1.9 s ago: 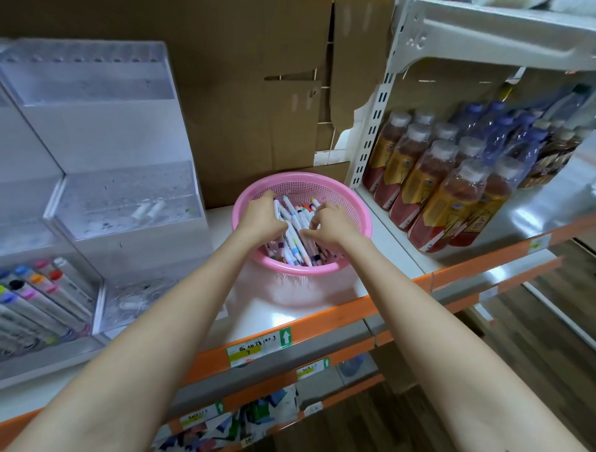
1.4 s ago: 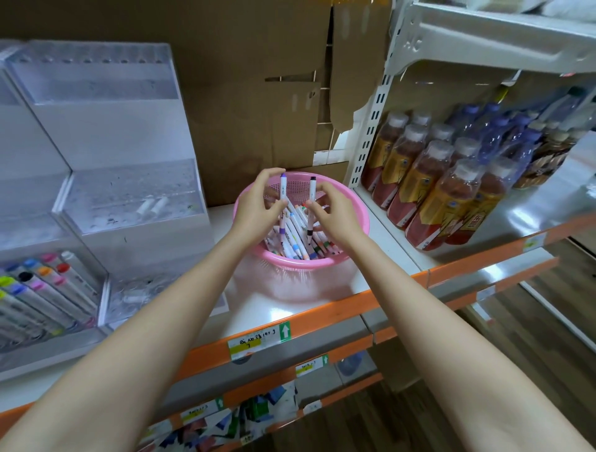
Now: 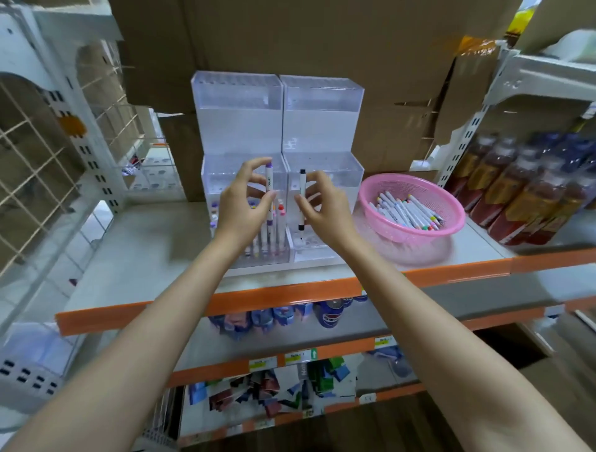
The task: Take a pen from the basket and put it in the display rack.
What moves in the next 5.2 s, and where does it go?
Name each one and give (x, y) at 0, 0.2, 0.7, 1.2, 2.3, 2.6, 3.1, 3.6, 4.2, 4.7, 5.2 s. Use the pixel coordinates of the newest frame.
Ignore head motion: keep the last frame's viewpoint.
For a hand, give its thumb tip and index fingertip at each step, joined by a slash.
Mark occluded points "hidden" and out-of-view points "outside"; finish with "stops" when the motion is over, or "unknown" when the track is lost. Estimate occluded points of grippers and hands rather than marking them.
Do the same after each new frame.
white pen with purple cap: (270, 187) (244, 193) (232, 201) (236, 212) (236, 230) (236, 237) (237, 241) hidden hidden hidden hidden
white pen with black cap: (302, 197) (278, 204) (254, 205) (250, 211) (249, 218) (249, 219) (249, 221) (248, 226) (248, 237) (247, 241) (244, 241)
left hand: (277, 189)/(269, 159) (248, 195)/(240, 165) (235, 203)/(227, 178) (238, 211)/(231, 196) (236, 215)/(231, 213) (235, 223)/(231, 220) (235, 232)/(231, 226) (222, 235)/(231, 220) (213, 239)/(229, 219) (216, 245)/(230, 219) (231, 244)/(241, 216)
right hand: (296, 195)/(303, 184) (271, 199)/(279, 188) (249, 203)/(251, 177) (244, 206)/(250, 190) (243, 211)/(249, 198) (244, 212)/(249, 198) (243, 214)/(249, 199) (241, 219)/(248, 204) (248, 230)/(248, 218) (248, 226)/(248, 220) (259, 234)/(249, 208)

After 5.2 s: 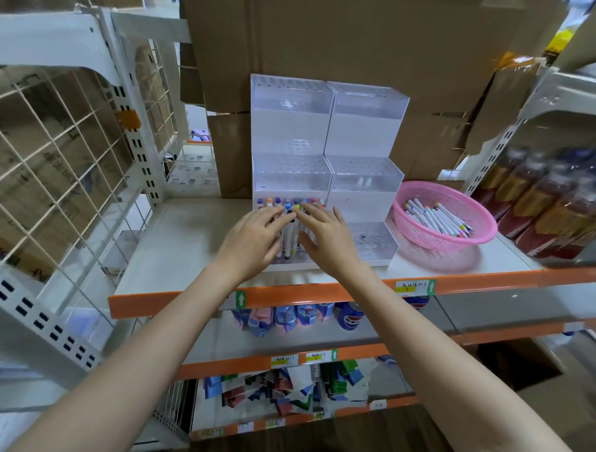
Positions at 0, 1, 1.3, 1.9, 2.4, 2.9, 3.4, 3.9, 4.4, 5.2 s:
white pen with blue cap: hidden hidden hidden hidden hidden (422, 205) (438, 193) (434, 181) (365, 192) (309, 196)
white pen with blue cap: hidden hidden hidden hidden hidden (439, 212) (452, 201) (449, 189) (382, 199) (322, 201)
left hand: (277, 239)/(288, 213) (418, 220)/(411, 204) (438, 220)/(432, 210) (430, 222)/(421, 219) (433, 217)/(430, 216) (427, 211)/(423, 190) (439, 200)/(446, 171) (436, 181)/(442, 154) (369, 190)/(373, 160) (313, 199)/(315, 170)
right hand: (302, 231)/(294, 206) (422, 217)/(418, 201) (451, 217)/(444, 206) (439, 220)/(444, 225) (429, 220)/(442, 228) (437, 209)/(438, 209) (450, 198)/(455, 181) (447, 186)/(455, 164) (379, 194)/(384, 171) (317, 194)/(325, 176)

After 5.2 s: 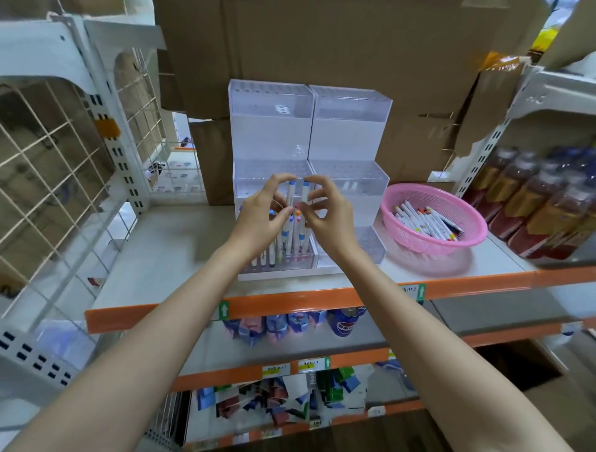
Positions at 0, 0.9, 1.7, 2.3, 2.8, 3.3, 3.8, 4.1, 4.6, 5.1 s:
white pen with blue cap: (290, 202) (285, 229) (281, 240) (280, 246) stops
white pen with blue cap: (304, 207) (299, 217) (295, 219) (294, 219) (292, 231) (291, 238) (290, 244) stops
left hand: (293, 206)/(294, 176) (288, 218)/(286, 205) (283, 229)/(280, 221) (276, 235)/(278, 226) (270, 242)/(277, 222) (266, 244)/(277, 220) (266, 244)/(277, 220) (267, 244)/(278, 219) (298, 237)/(303, 207) (372, 237)/(377, 208)
right hand: (298, 200)/(305, 182) (298, 211)/(304, 192) (294, 212)/(297, 192) (290, 213)/(294, 194) (288, 223)/(290, 207) (291, 225)/(294, 215) (289, 232)/(293, 221) (296, 236)/(297, 225) (307, 241)/(308, 209) (374, 226)/(379, 200)

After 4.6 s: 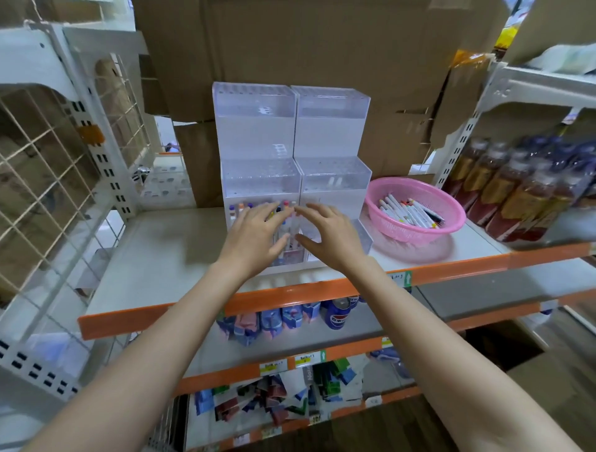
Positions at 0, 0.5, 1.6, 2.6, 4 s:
left hand: (288, 231)/(292, 202) (359, 227)/(362, 200) (395, 217)/(388, 215) (396, 217)/(398, 211) (398, 176)/(402, 154)
right hand: (297, 235)/(297, 205) (360, 218)/(363, 193) (405, 214)/(414, 216) (412, 219)/(421, 219) (403, 184)/(409, 154)

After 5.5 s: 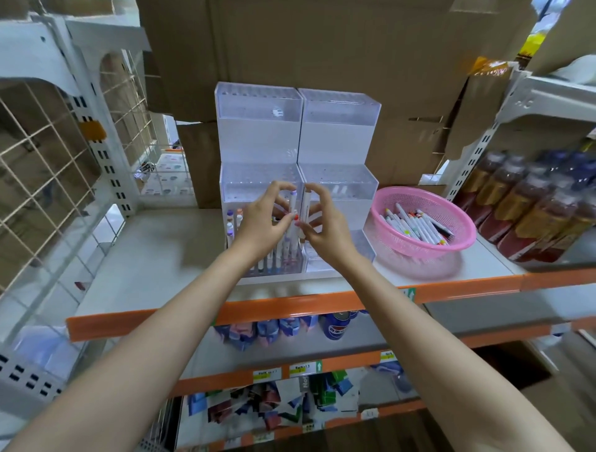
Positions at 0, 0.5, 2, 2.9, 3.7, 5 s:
white pen with lilac cap: (292, 213) (289, 230) (287, 248) stops
white pen with pale lavender cap: (304, 213) (303, 217) (300, 237) (294, 248) hidden hidden
left hand: (295, 210)/(292, 187) (293, 220)/(288, 209) (282, 243)/(285, 228) (275, 244)/(284, 223) (327, 239)/(325, 213) (402, 225)/(392, 220)
right hand: (299, 221)/(307, 187) (298, 224)/(305, 190) (297, 237)/(301, 210) (296, 236)/(297, 231) (331, 237)/(333, 212) (411, 226)/(416, 226)

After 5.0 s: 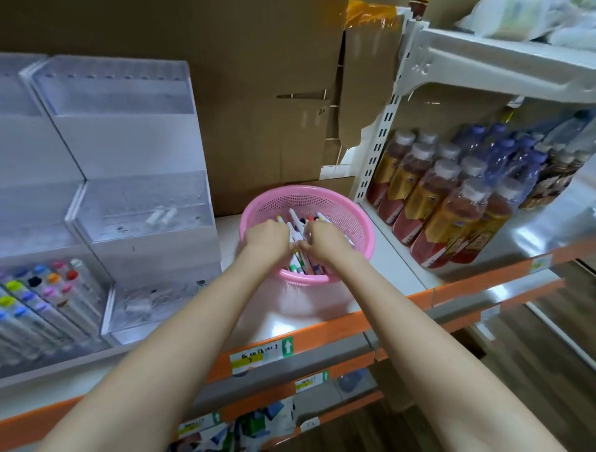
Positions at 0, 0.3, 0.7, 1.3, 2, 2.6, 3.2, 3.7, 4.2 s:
white pen with gray cap: hidden hidden hidden (290, 223) (197, 201) outside outside outside outside
white pen with peach cap: hidden hidden hidden (310, 226) (224, 204) outside outside outside outside
left hand: (289, 240)/(280, 233) (294, 244)/(281, 237) (296, 252)/(286, 241) (290, 229)/(289, 204) (208, 208)/(195, 154) outside outside outside outside
right hand: (301, 240)/(310, 238) (301, 246)/(310, 251) (305, 249)/(307, 249) (308, 231)/(311, 208) (223, 212)/(220, 170) outside outside outside outside

